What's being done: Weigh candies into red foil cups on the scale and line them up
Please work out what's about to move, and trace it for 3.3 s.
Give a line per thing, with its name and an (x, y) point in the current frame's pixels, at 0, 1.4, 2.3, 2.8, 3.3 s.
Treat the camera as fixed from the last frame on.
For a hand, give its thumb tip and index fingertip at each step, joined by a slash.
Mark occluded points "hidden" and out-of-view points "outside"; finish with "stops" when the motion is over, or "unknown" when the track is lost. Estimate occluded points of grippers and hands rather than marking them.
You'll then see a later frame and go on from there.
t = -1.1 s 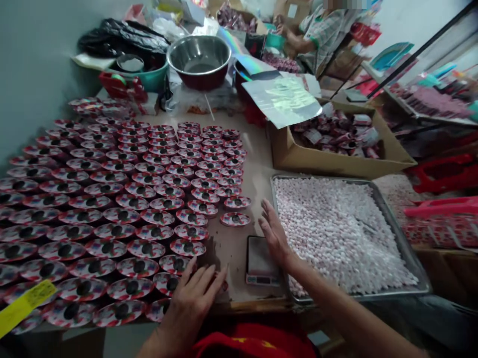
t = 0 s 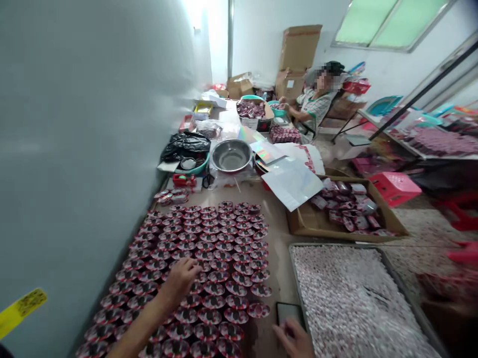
steel bowl of round candies: (263, 166) (271, 172) (212, 219) (198, 214) (198, 214)
large silver-grey sheet: (293, 182) (325, 199) (332, 196) stops
left hand: (192, 272)/(203, 271) (266, 171)/(261, 166) (190, 226)/(187, 214) unknown
right hand: (274, 321)/(282, 338) (346, 204)/(353, 201) (252, 210)/(248, 210) (209, 218)/(206, 212) (192, 222)/(189, 221)

